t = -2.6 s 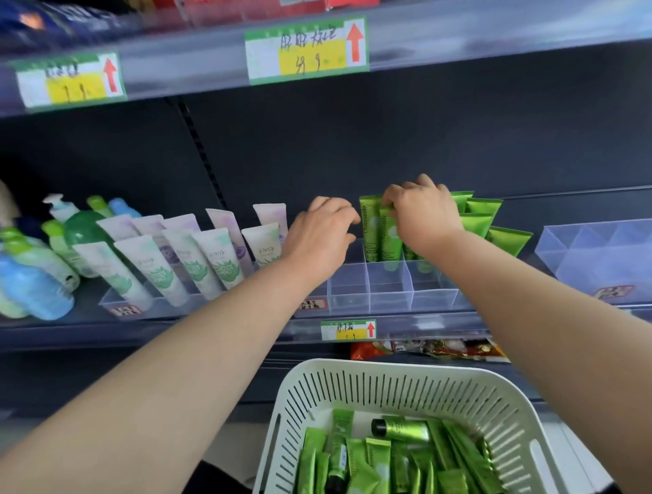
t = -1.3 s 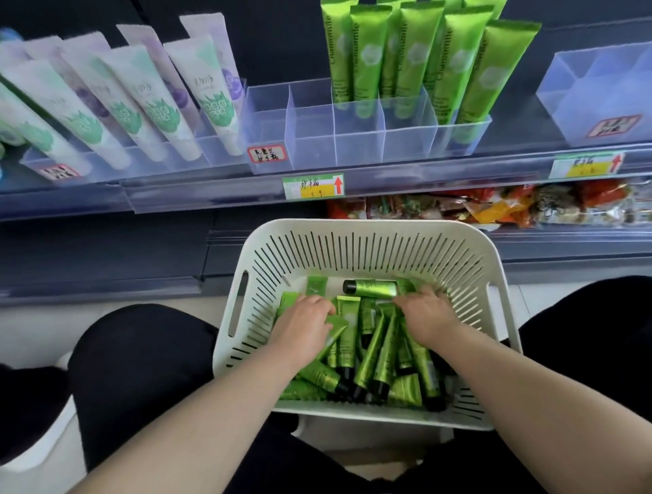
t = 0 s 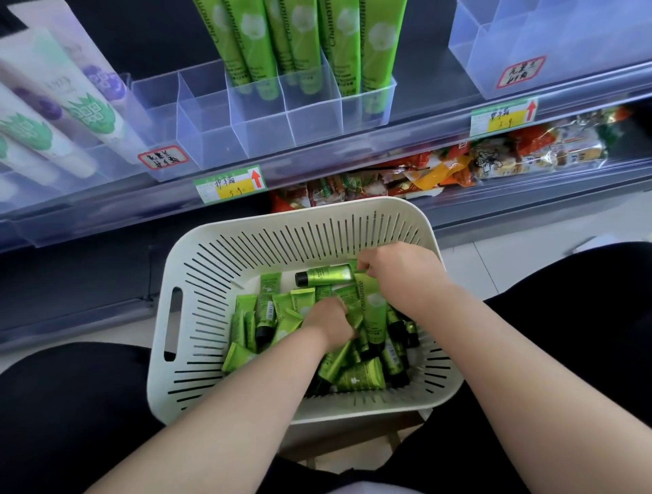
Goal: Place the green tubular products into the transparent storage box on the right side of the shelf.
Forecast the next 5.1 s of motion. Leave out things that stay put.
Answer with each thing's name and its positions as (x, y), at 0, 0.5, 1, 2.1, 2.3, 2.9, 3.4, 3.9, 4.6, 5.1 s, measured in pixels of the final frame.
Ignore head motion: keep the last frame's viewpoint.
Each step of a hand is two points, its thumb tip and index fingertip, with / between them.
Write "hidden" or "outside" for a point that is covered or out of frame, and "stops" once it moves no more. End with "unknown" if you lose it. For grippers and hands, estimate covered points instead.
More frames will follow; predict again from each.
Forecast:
green tube with black cap: (334, 362) (344, 309) (227, 189) (172, 41) (162, 36) stops
green tube with black cap: (373, 311) (372, 297) (307, 188) (200, 5) outside (191, 58) (181, 51) stops
green tube with black cap: (262, 365) (262, 365) (262, 365) (262, 365) (262, 365) (262, 365) (262, 365) (262, 365) (273, 375) (265, 337)
green tube with black cap: hidden hidden (284, 335) (284, 335) (284, 335) (284, 335) (284, 335) (284, 335) (284, 335) (281, 319)
left hand: (350, 332)/(343, 309) (351, 316)/(338, 299) (222, 165)/(219, 143) outside (105, 14)/outside (114, 91)/(129, 61) (166, 129)/(177, 106) (268, 287)/(278, 269) (231, 359)/(242, 357) (254, 327)/(248, 321)
right hand: (380, 269)/(359, 264) (392, 261)/(358, 252) (329, 151)/(295, 132) outside outside outside (190, 23)/(154, 1) (345, 264)/(317, 254) (290, 332)/(296, 307) (283, 309)/(287, 301)

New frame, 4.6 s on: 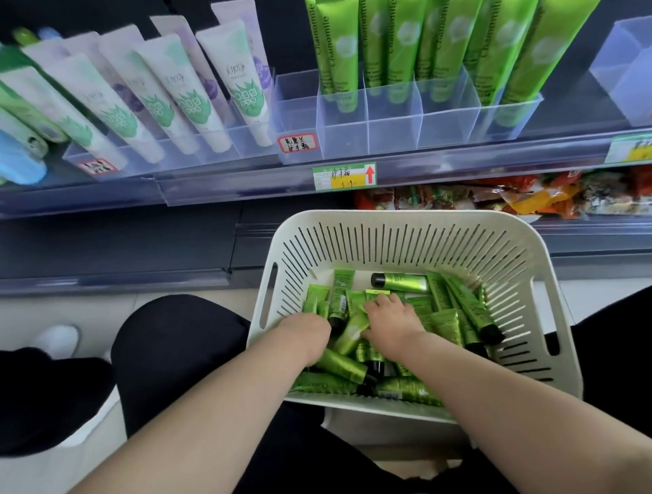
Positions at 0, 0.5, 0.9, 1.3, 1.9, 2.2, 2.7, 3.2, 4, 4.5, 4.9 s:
green tube with black cap: (339, 366) (342, 327) (350, 269) (310, 92) (290, 42) (288, 49) (272, 49) stops
green tube with black cap: (351, 334) (356, 314) (402, 266) (410, 136) (370, 67) (365, 71) (283, 2) (298, 66) stops
green tube with black cap: (377, 322) (377, 322) (377, 322) (377, 322) (377, 322) (377, 322) (377, 322) (377, 322) (377, 322) (377, 322) (382, 336)
left hand: (306, 341)/(314, 342) (338, 315)/(331, 308) (345, 253)/(347, 242) (293, 41)/(302, 16) outside (261, 5)/outside (204, 17)/outside (229, 43)/(254, 19) (332, 224)/(356, 219) (339, 292)/(349, 284) (343, 291)/(352, 279)
right hand: (363, 329)/(369, 306) (361, 304)/(363, 298) (412, 231)/(404, 227) (429, 79)/(417, 73) outside outside outside outside (394, 236)/(386, 231) (376, 311)/(375, 284) (381, 310)/(381, 288)

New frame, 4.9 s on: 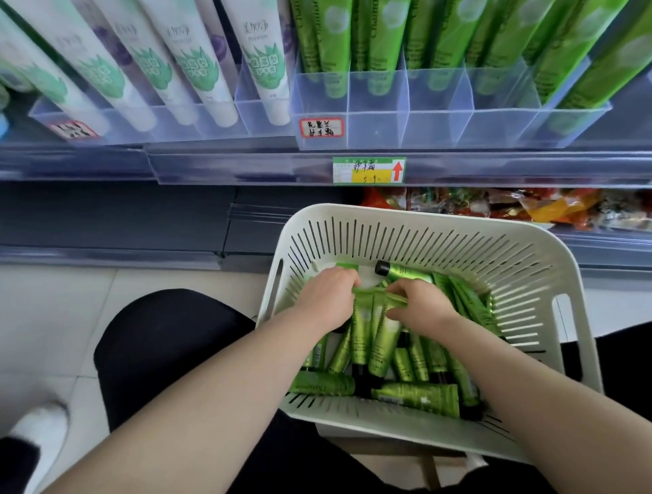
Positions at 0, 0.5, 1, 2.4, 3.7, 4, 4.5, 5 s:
green tube with black cap: (361, 331) (359, 339) (368, 303) outside (491, 37) stops
green tube with black cap: (385, 339) (426, 326) (440, 305) (528, 64) (526, 52) stops
green tube with black cap: (471, 372) (471, 372) (471, 372) (471, 372) (471, 372) (471, 372) (471, 372) (478, 386)
left hand: (349, 291)/(359, 278) (350, 301)/(363, 286) (379, 285)/(387, 281) outside (406, 184)/(428, 175) (378, 277)/(394, 271) (359, 314)/(376, 306) (364, 322)/(380, 317)
right hand: (387, 314)/(388, 289) (418, 302)/(417, 286) (438, 282)/(431, 271) outside (464, 237)/(448, 217) (464, 299)/(438, 286) (449, 330)/(433, 316) (444, 341)/(444, 335)

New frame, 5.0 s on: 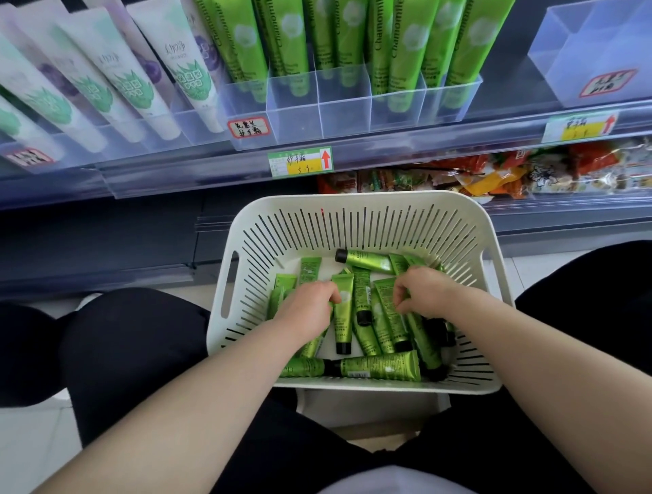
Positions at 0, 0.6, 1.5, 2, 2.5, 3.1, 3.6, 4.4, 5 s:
green tube with black cap: (377, 367) (381, 367) (335, 352) (339, 324) (325, 61) (338, 40) (324, 41) stops
green tube with black cap: (424, 341) (428, 322) (392, 301) (382, 295) (420, 113) (431, 46) outside (349, 58) (349, 58)
left hand: (324, 305)/(339, 298) (389, 338)/(405, 346) (336, 335)/(329, 309) (328, 299)/(327, 281) outside outside outside (286, 66)/(305, 54) (294, 278)/(311, 267)
right hand: (398, 311)/(397, 305) (424, 278)/(412, 273) (388, 271)/(379, 265) (377, 262)/(369, 254) (423, 55)/(399, 47) outside outside outside (345, 285)/(329, 280)

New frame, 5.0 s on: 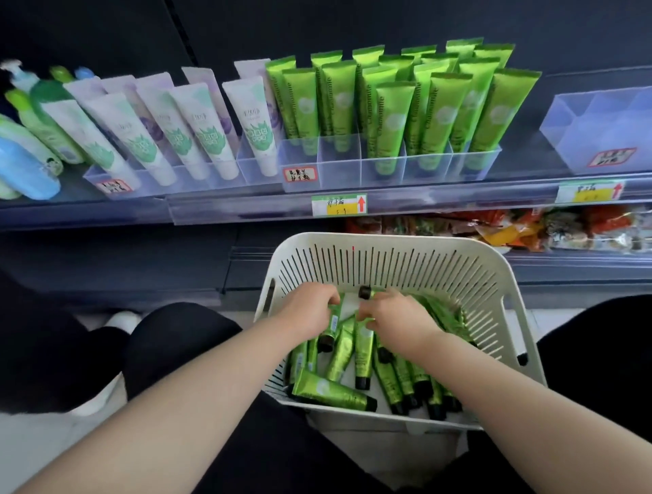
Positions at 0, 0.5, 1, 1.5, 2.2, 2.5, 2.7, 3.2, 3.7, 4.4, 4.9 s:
green tube with black cap: (330, 326) (330, 326) (330, 326) (330, 326) (355, 314) (363, 318) (361, 322) (367, 325) (355, 259) (342, 107) (328, 117)
green tube with black cap: (331, 391) (326, 390) (343, 402) (339, 364) (413, 319) (410, 322) (412, 321) (394, 322) (406, 266) (418, 161) (386, 140)
left hand: (323, 308)/(339, 300) (293, 321)/(310, 314) (296, 320)/(315, 307) (300, 313)/(320, 302) (341, 336)/(341, 317) (345, 342)/(346, 326) (349, 344)/(348, 336) (359, 328)/(374, 309) (362, 243)/(358, 227) (340, 85)/(342, 62) (303, 72)/(315, 57)
right hand: (371, 319)/(356, 313) (327, 380)/(320, 370) (340, 408)/(330, 392) (343, 376)/(341, 361) (399, 304)/(413, 307) (400, 306)/(410, 285) (402, 305)/(410, 288) (388, 306)/(393, 294) (397, 249)/(397, 237) (411, 135)/(410, 118) (382, 104)/(377, 89)

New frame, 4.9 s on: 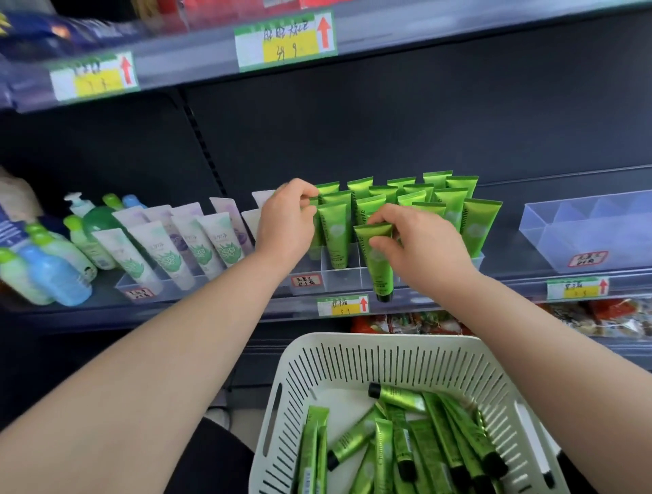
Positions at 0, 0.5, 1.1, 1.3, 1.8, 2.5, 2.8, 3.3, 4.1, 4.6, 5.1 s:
green tube with black cap: (378, 261) (341, 233) (345, 248) stops
green tube with black cap: (311, 450) (311, 450) (311, 450) (311, 450) (311, 467) (310, 489) (313, 483) (341, 449) (293, 241) (297, 243) (235, 246)
green tube with black cap: (383, 456) (383, 456) (383, 456) (383, 456) (383, 456) (380, 457) (386, 441) (389, 440) (360, 290) (365, 279) (300, 222)
left hand: (307, 205)/(316, 193) (305, 242)/(313, 237) (317, 280)/(330, 275) (336, 341)/(351, 336) (323, 425)/(340, 400) (314, 434)/(326, 429) (347, 439)/(343, 434) (342, 411)/(342, 412) (282, 192)/(292, 193) (276, 204)/(294, 191) (238, 233)/(269, 214)
right hand: (372, 233)/(367, 221) (341, 205)/(335, 190) (369, 246)/(350, 239) (396, 319)/(377, 315) (413, 433)/(384, 411) (381, 430)/(383, 422) (384, 416)/(382, 409) (385, 414)/(381, 406) (358, 255)/(353, 243) (358, 245)/(355, 238) (296, 190)/(294, 183)

